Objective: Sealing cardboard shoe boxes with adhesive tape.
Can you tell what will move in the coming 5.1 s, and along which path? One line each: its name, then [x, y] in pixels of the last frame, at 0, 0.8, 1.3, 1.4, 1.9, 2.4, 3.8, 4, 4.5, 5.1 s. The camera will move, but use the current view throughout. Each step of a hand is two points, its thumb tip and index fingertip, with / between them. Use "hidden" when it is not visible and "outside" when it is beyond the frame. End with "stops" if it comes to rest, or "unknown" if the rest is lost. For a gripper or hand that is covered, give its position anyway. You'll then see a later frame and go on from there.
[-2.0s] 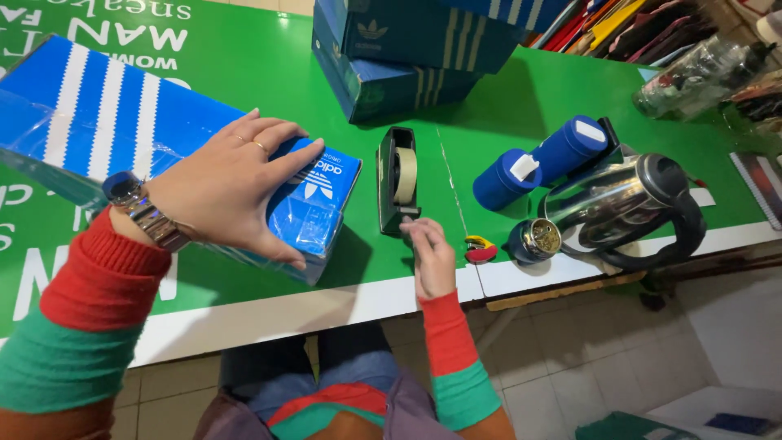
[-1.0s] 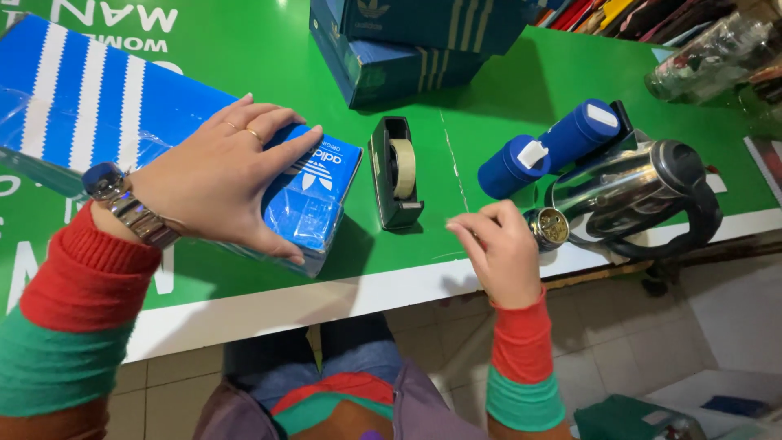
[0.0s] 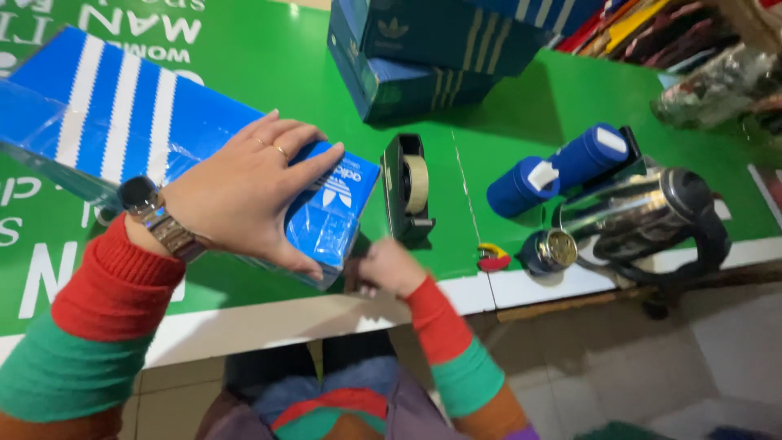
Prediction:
blue Adidas shoe box: [183, 153] [185, 149] [184, 151] [184, 153] [152, 168] [188, 181] [191, 159] [181, 160] [175, 165] [196, 156]
strip of clear tape: hidden hidden hidden hidden hidden hidden hidden hidden [419, 234] [425, 252]
left hand: [314, 277]/[336, 148] [311, 279]/[334, 151] [311, 282]/[332, 151] [310, 281]/[334, 151] [309, 263]/[315, 126] [203, 59]/[125, 29] [312, 166]/[311, 171] [312, 167]/[309, 169] [311, 164]/[300, 168] [313, 174]/[309, 168]
right hand: [346, 261]/[350, 278] [332, 299]/[313, 229] [341, 292]/[336, 233] [340, 285]/[339, 222] [344, 317]/[341, 277] [344, 344]/[361, 282] [423, 216]/[417, 220] [421, 214]/[418, 214] [439, 247]/[426, 242] [436, 256]/[434, 254]

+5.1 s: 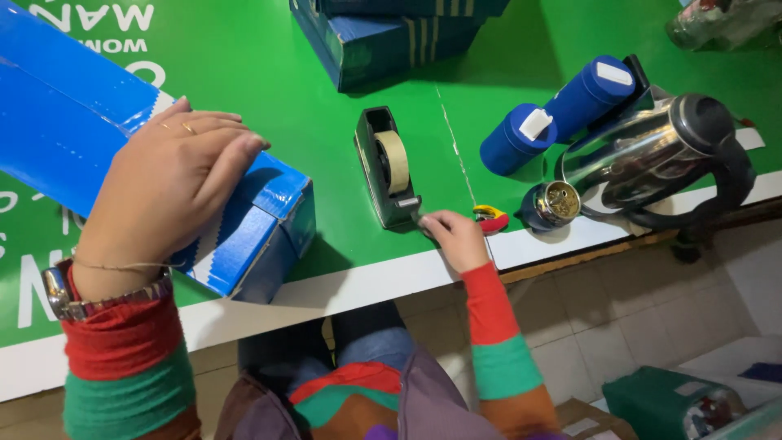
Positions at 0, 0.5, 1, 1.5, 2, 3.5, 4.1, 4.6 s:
blue Adidas shoe box: [128, 141] [117, 142] [105, 140] [105, 140] [105, 140] [105, 140] [113, 132] [108, 134]
strip of clear tape: [417, 218] [381, 229] [349, 189] [343, 191] [327, 201] [295, 176] [301, 191] [300, 202]
left hand: [258, 145]/[258, 140] [272, 174]/[257, 147] [312, 177]/[321, 194] [288, 146]/[269, 144] [300, 181]/[292, 198] [283, 163]/[258, 166] [294, 220]/[296, 148] [297, 234]/[294, 156]
right hand: [428, 221]/[426, 219] [404, 236]/[390, 236] [384, 201]/[364, 205] [357, 187]/[353, 204] [342, 196]/[338, 207] [311, 176]/[313, 191] [312, 190]/[312, 201] [306, 199]/[318, 225]

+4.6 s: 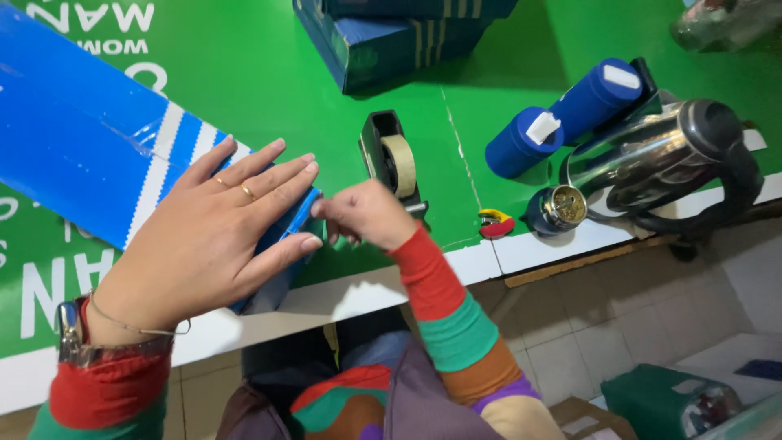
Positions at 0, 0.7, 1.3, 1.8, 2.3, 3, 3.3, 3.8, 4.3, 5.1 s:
blue Adidas shoe box: [128, 147] [145, 174] [127, 193] [127, 193] [127, 193] [127, 193] [127, 193] [127, 193] [127, 193] [126, 128]
strip of clear tape: hidden hidden hidden hidden [412, 224] [395, 308] [340, 225] [292, 192] [296, 195] [315, 214]
left hand: [314, 246]/[311, 166] [319, 289]/[310, 171] [418, 310]/[404, 269] [398, 226]/[392, 210] [398, 227]/[391, 212] [392, 303]/[377, 296] [321, 222]/[278, 227] [282, 177]/[243, 178] [290, 214]/[263, 153] [319, 289]/[296, 172]
right hand: [316, 205]/[327, 231] [312, 214]/[332, 241] [429, 199]/[422, 198] [418, 209]/[411, 210] [421, 239]/[420, 240] [426, 321]/[435, 325] [363, 238]/[363, 251] [316, 190]/[330, 213] [316, 199]/[331, 221] [315, 225]/[319, 240]

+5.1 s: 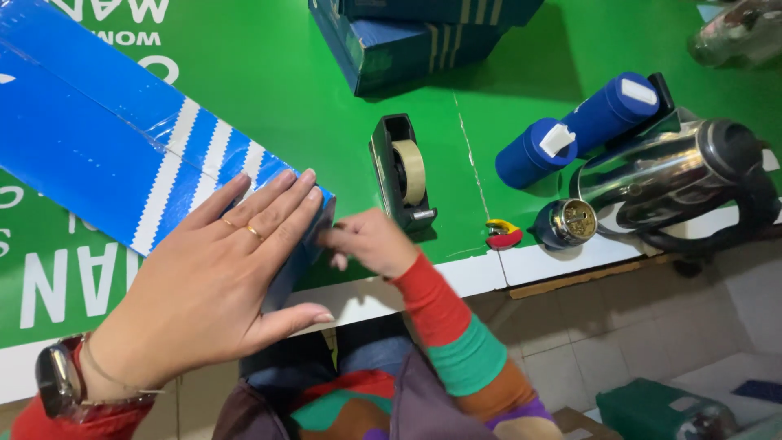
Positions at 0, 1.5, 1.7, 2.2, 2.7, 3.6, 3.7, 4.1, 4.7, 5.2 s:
blue Adidas shoe box: [141, 153] [136, 252] [136, 252] [136, 252] [136, 252] [136, 252] [136, 252] [136, 252] [136, 252] [176, 168]
black tape dispenser: [402, 174] [402, 174] [402, 174] [399, 189] [400, 190] [432, 200] stops
strip of clear tape: hidden hidden hidden hidden [420, 233] [333, 228] [316, 217] [311, 209] [321, 212] [320, 222]
left hand: [330, 312]/[312, 188] [381, 390]/[359, 359] [425, 337]/[415, 292] [405, 239]/[395, 224] [405, 240]/[395, 226] [325, 222]/[290, 217] [304, 203]/[266, 201] [300, 199]/[272, 190] [312, 258]/[289, 173] [332, 342]/[330, 211]
right hand: [324, 234]/[327, 249] [447, 240]/[449, 222] [440, 222]/[437, 214] [422, 216]/[416, 213] [435, 244]/[429, 242] [357, 229]/[352, 231] [341, 221]/[333, 226] [331, 216]/[327, 229] [331, 219]/[327, 229] [324, 234]/[332, 245]

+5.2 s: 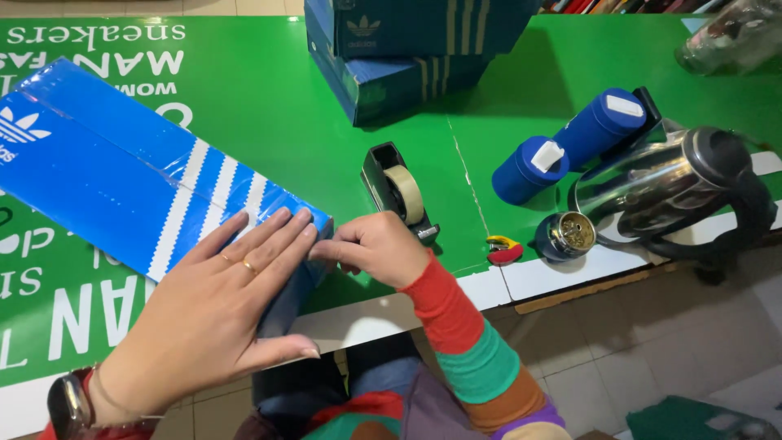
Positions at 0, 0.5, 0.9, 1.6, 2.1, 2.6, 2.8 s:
blue Adidas shoe box: [153, 189] [141, 204] [99, 231] [103, 224] [119, 216] [130, 217] [130, 214]
left hand: [319, 346]/[309, 226] [315, 357]/[302, 230] [315, 364]/[298, 240] [321, 350]/[282, 244] [322, 345]/[278, 252] stops
right hand: [318, 252]/[327, 263] [309, 257]/[340, 261] [314, 256]/[326, 209] [313, 216]/[308, 214] [316, 204]/[319, 217] [318, 245]/[320, 220] [315, 258]/[318, 224]

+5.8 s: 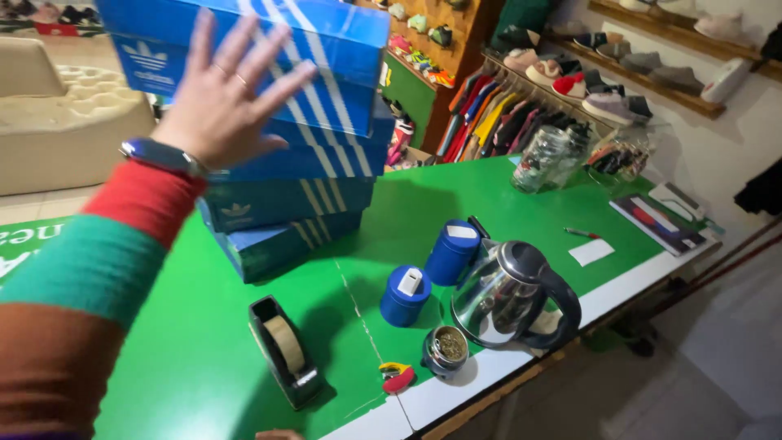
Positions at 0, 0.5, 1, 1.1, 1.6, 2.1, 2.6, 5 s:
blue Adidas shoe box: [250, 61] [294, 76] stops
metal-rimmed mate cup: [445, 351] [445, 351] [445, 351] [409, 331] [272, 343] outside outside hidden
left hand: [278, 144]/[309, 66] [192, 422]/[189, 358] unknown

